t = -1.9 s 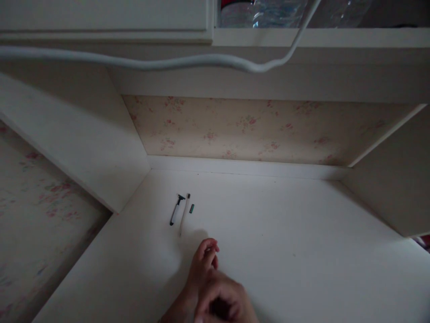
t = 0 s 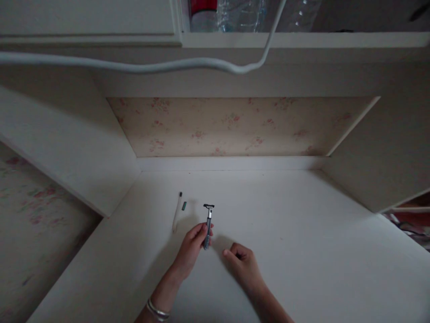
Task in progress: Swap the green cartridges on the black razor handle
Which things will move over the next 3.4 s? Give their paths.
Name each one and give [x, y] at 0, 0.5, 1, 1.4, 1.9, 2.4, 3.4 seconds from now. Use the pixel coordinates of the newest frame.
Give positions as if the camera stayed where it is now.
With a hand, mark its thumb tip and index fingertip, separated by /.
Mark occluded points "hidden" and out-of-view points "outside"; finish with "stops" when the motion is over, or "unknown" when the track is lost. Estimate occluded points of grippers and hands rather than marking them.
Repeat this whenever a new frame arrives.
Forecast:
black razor handle: [208, 229] [212, 250] [217, 251] [222, 249] [216, 254] [218, 252] [228, 221]
green razor cartridge: [209, 206] [216, 228] [217, 231] [215, 233] [204, 240] [206, 244] [198, 242]
left hand: [206, 225]/[213, 226] [215, 239]/[221, 240] [217, 239]/[222, 242] [204, 230]/[210, 224] [205, 234]/[212, 223] [208, 235]/[213, 225] [209, 234]/[205, 224]
right hand: [224, 249]/[232, 263] [225, 245]/[219, 247] [223, 226]/[216, 232] [225, 225]/[218, 233] [217, 232]/[211, 241] [217, 233]/[216, 245] [228, 216]/[225, 215]

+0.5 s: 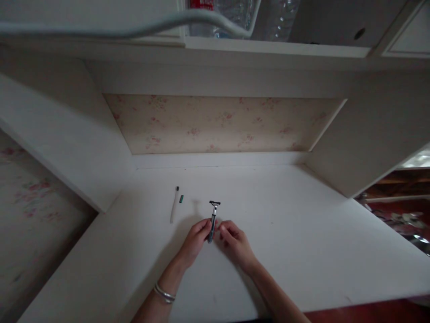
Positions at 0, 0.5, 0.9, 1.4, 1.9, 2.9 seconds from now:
black razor handle: [212, 224] [216, 225] [221, 225] [216, 229] [217, 228] [225, 206]
green razor cartridge: [215, 203] [216, 205] [214, 208] [205, 213] [207, 216] [200, 215]
left hand: [213, 222]/[219, 224] [215, 222]/[219, 227] [203, 214]/[207, 211] [204, 218]/[210, 210] [206, 219]/[211, 211] [207, 219]/[204, 210]
right hand: [222, 227]/[217, 230] [220, 210]/[214, 216] [222, 209]/[216, 218] [215, 216]/[210, 225] [215, 217]/[214, 228] [224, 204]/[221, 204]

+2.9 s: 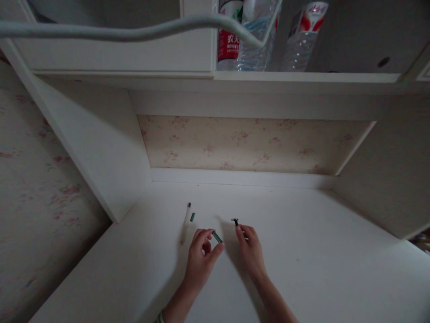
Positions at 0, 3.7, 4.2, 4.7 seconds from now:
black razor handle: [241, 231] [231, 225] stops
right hand: [240, 227]/[235, 228] [220, 239]/[220, 251] unknown

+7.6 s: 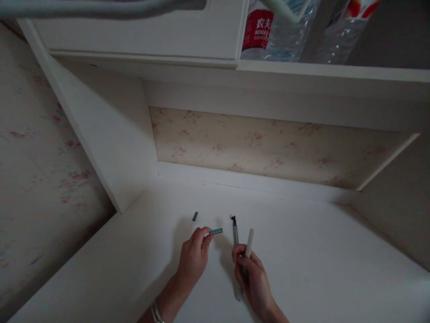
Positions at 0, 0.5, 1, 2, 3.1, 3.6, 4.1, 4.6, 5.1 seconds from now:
green razor cartridge: [216, 231] [215, 233] [215, 234] [217, 232] [214, 235] [215, 233] [221, 236] [227, 243] [229, 244]
white toothbrush: [248, 249] [230, 255] [229, 250] [221, 257] [224, 254] [223, 255] [240, 249] [243, 251] [244, 250]
left hand: [210, 236]/[211, 232] [210, 237]/[211, 233] [211, 238]/[213, 234] [209, 237]/[212, 236] [210, 238]/[212, 236] [210, 237]/[211, 236] [216, 238]/[218, 237] [223, 242]/[224, 244] [223, 240]/[227, 244]
right hand: [236, 254]/[234, 255] [231, 256]/[223, 253] [229, 255]/[223, 250] [222, 258]/[215, 257] [224, 257]/[217, 256] [226, 255]/[218, 256] [234, 247]/[230, 241] [232, 248]/[230, 244] [234, 247]/[232, 246]

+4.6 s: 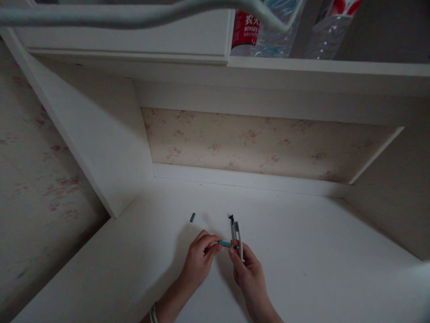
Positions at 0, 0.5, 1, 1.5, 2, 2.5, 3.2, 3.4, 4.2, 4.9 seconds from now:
green razor cartridge: [225, 243] [227, 244] [226, 246] [224, 248] [214, 240] [216, 240] [215, 238] [212, 240] [212, 238] [215, 236]
white toothbrush: [241, 250] [243, 250] [241, 251] [239, 257] [227, 258] [219, 264] [220, 261] [224, 256] [223, 256] [221, 260]
left hand: [221, 243]/[222, 244] [221, 240]/[225, 244] [219, 246]/[226, 241] [217, 247]/[225, 238] [209, 242]/[218, 232] [207, 245]/[216, 234] [207, 245]/[214, 229] [207, 244]/[215, 229] stops
right hand: [231, 248]/[229, 244] [233, 247]/[231, 246] [230, 250]/[227, 248] [227, 254]/[223, 247] [227, 260]/[217, 258] [219, 266]/[209, 261] [220, 263]/[210, 261] [223, 259]/[212, 259] [224, 259]/[213, 264] [221, 263]/[213, 255]

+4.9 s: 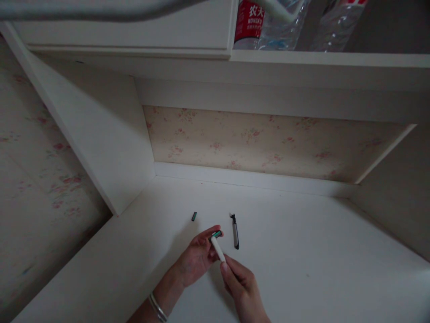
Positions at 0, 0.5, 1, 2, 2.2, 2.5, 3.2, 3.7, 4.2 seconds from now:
white toothbrush: [222, 259] [230, 254] [222, 262] [230, 253] [227, 256] [222, 260] [222, 259] [232, 254] [284, 245]

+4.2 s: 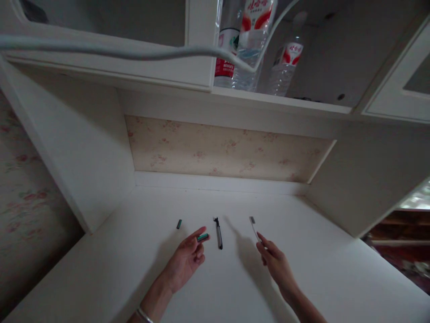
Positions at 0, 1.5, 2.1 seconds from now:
green razor cartridge: [203, 238] [207, 243] [222, 240]
white toothbrush: [259, 239] [269, 236] [269, 236]
left hand: [197, 238]/[203, 229] [202, 243]/[207, 234] [206, 241]/[213, 240]
right hand: [259, 242]/[256, 235] [212, 250]/[205, 240] [226, 242]/[220, 237]

